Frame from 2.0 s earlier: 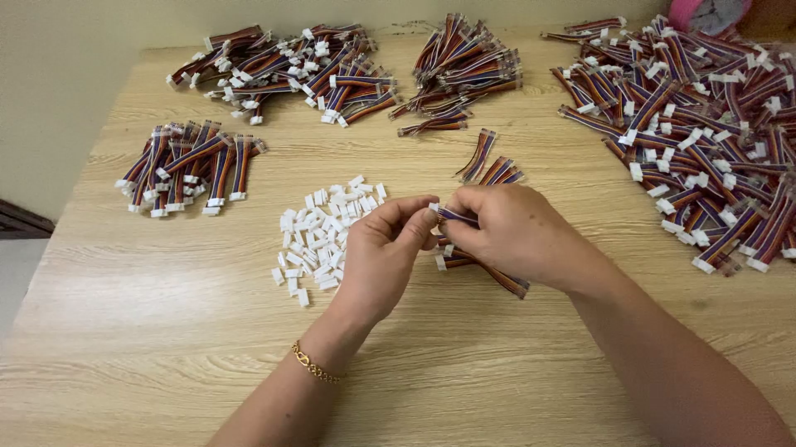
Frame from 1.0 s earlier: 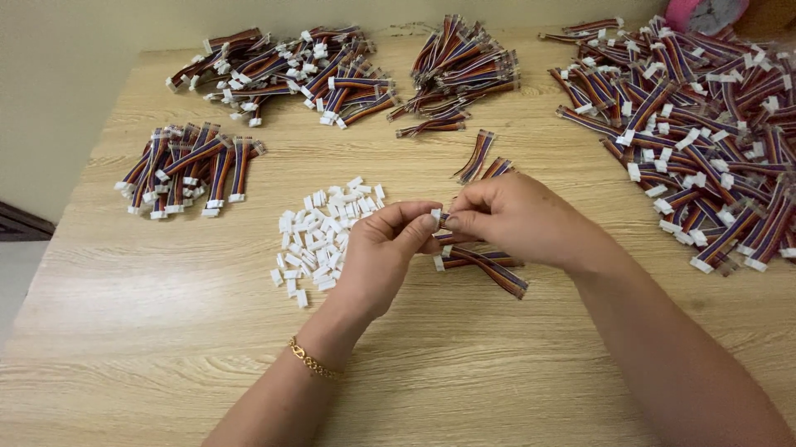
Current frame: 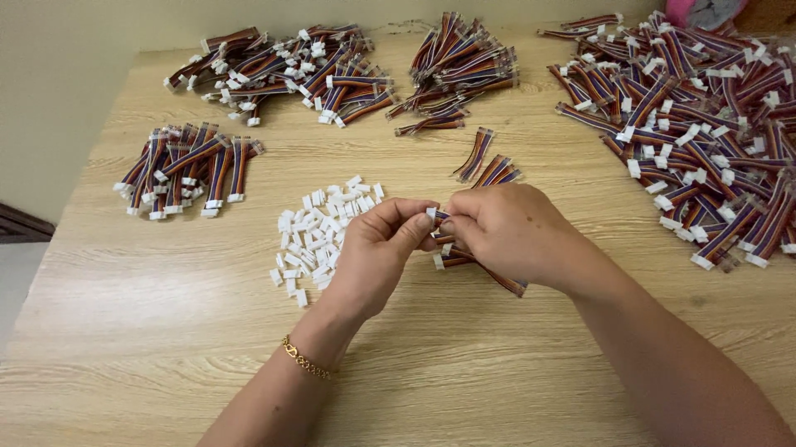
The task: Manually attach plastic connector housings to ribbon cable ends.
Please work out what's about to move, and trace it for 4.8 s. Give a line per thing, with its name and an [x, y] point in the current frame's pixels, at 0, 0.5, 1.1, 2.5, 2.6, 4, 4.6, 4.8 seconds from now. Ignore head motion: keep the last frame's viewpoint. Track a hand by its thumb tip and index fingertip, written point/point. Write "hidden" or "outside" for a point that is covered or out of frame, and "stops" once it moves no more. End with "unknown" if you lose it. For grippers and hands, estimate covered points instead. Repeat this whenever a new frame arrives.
multicolored ribbon cable: [476, 153] [476, 153] [476, 153] [444, 118] [455, 134] [463, 221] [458, 215] [453, 218]
left hand: [428, 217]/[435, 205] [429, 217]/[436, 205] [421, 235]/[425, 213] [450, 166]/[449, 130] [450, 173]/[458, 143] [458, 218]/[464, 213] [422, 259]/[435, 260] [425, 217]/[427, 191]
right hand: [456, 222]/[460, 243] [455, 222]/[449, 242] [509, 133]/[504, 129] [463, 120]/[454, 109] [466, 139]/[457, 120] [465, 197]/[462, 202] [477, 179]/[477, 196] [469, 186]/[474, 198]

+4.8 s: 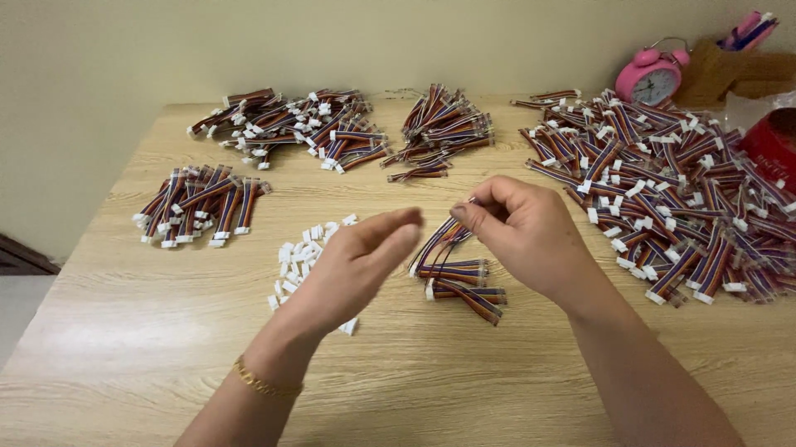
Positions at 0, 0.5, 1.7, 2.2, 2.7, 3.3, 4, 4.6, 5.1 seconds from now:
multicolored ribbon cable: [444, 236] [462, 248] [450, 246] [456, 237] [445, 245] [434, 251] [434, 260] [434, 250] [458, 223]
left hand: [421, 230]/[422, 214] [461, 247]/[465, 244] [451, 254]/[458, 255] [433, 249]/[445, 257] [433, 251]/[437, 252] [420, 258]/[409, 261] [421, 265]/[413, 269] [413, 251]/[412, 269] [416, 219]/[423, 215]
right hand: [458, 208]/[462, 219] [462, 228]/[460, 239] [463, 228]/[459, 236] [477, 218]/[476, 224] [458, 249]/[447, 258] [456, 242]/[452, 260] [452, 254]/[443, 265] [453, 255]/[449, 269] [462, 225]/[455, 240]

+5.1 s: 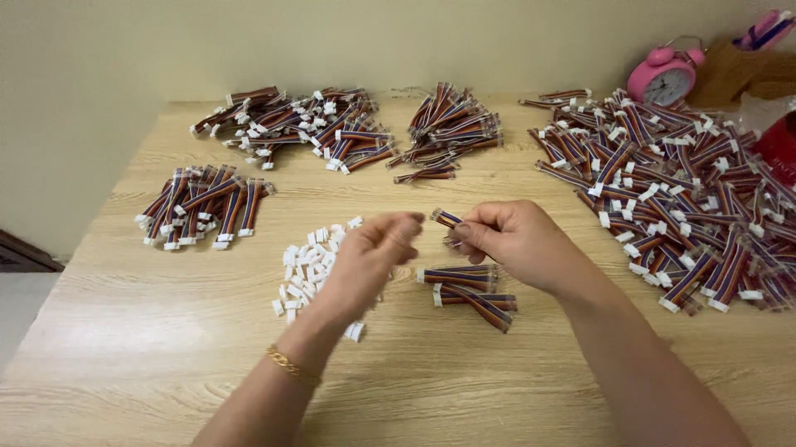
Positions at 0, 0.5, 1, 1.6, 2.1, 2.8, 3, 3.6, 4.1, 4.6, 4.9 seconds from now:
multicolored ribbon cable: [459, 227] [457, 227] [455, 224] [454, 222] [455, 222] [446, 225] [442, 221] stops
left hand: [417, 223]/[424, 220] [451, 230]/[449, 217] [440, 221]/[446, 218] [435, 224]/[447, 221] [436, 226]/[441, 217] [431, 218]/[433, 228] [415, 215]/[417, 222] [439, 219]/[446, 236] [401, 211]/[405, 214] [420, 216]/[424, 221] [432, 224]/[437, 223]
right hand: [462, 229]/[455, 244] [455, 227]/[448, 238] [451, 226]/[450, 240] [453, 225]/[448, 241] [452, 222]/[449, 235] [453, 231]/[442, 239] [462, 227]/[457, 236] [451, 233]/[446, 240] [455, 230]/[453, 240] [450, 230]/[439, 224] [438, 231]/[434, 220]

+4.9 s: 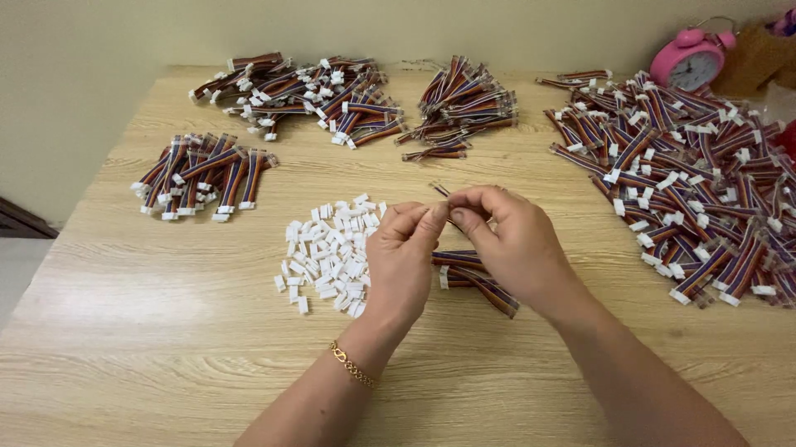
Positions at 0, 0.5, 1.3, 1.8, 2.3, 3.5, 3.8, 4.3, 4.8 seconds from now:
multicolored ribbon cable: [451, 209] [457, 214] [469, 220] [464, 220] [465, 218] [467, 216] [463, 216] [460, 212] [469, 210]
left hand: [444, 206]/[449, 206] [446, 210]/[452, 206] [438, 209]/[450, 217] [442, 213]/[449, 216] [440, 209]/[446, 215] [435, 205]/[445, 221] [438, 211]/[442, 218] [429, 206]/[441, 217] [433, 225]/[443, 191]
right hand: [450, 215]/[447, 203] [455, 221]/[456, 226] [465, 232]/[460, 233] [464, 221]/[460, 226] [463, 230]/[461, 229] [461, 232]/[460, 233] [458, 228]/[459, 232] [458, 223]/[454, 233] [465, 218]/[459, 225]

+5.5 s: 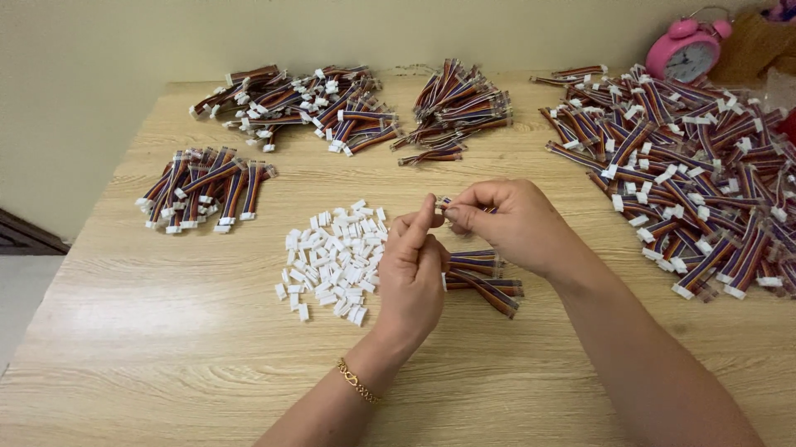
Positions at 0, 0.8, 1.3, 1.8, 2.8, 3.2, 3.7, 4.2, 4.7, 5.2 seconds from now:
multicolored ribbon cable: [461, 210] [456, 213] [455, 212] [458, 217] [459, 216] [459, 216] [485, 207] [479, 213] [470, 220] [471, 220]
white plastic connector housing: hidden hidden hidden hidden hidden hidden hidden [389, 211] [419, 215] [429, 223]
left hand: [430, 235]/[428, 188] [426, 213]/[433, 213] [423, 211]/[436, 205] [429, 213]/[438, 222] [424, 212]/[433, 223] [443, 217]/[446, 219] [367, 207]/[357, 199] [412, 214]/[407, 207] [426, 219]/[422, 208] [416, 213]/[434, 208]
right hand: [454, 217]/[449, 226] [449, 225]/[447, 226] [452, 222]/[446, 219] [448, 226]/[452, 231] [453, 226]/[453, 230] [459, 222]/[453, 221] [470, 214]/[471, 218] [470, 220]/[472, 228] [464, 230]/[471, 238] [463, 230]/[470, 240]

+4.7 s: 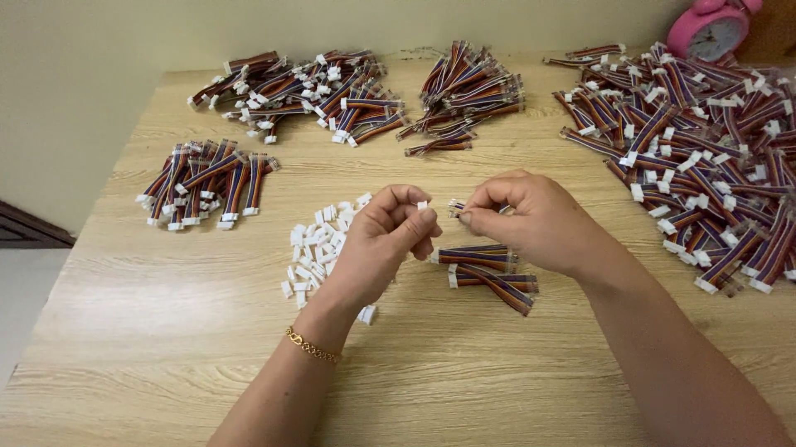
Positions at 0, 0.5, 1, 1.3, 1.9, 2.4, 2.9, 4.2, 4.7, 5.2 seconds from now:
white plastic connector housing: [423, 206] [433, 214] [439, 221] [439, 221] [440, 222] [446, 225] [443, 219] stops
left hand: [430, 210]/[426, 198] [419, 204]/[438, 198] [427, 214]/[438, 203] [428, 211]/[441, 204] [430, 213]/[441, 206] [434, 217]/[439, 206] [433, 212]/[440, 204] [435, 215]/[444, 218] stops

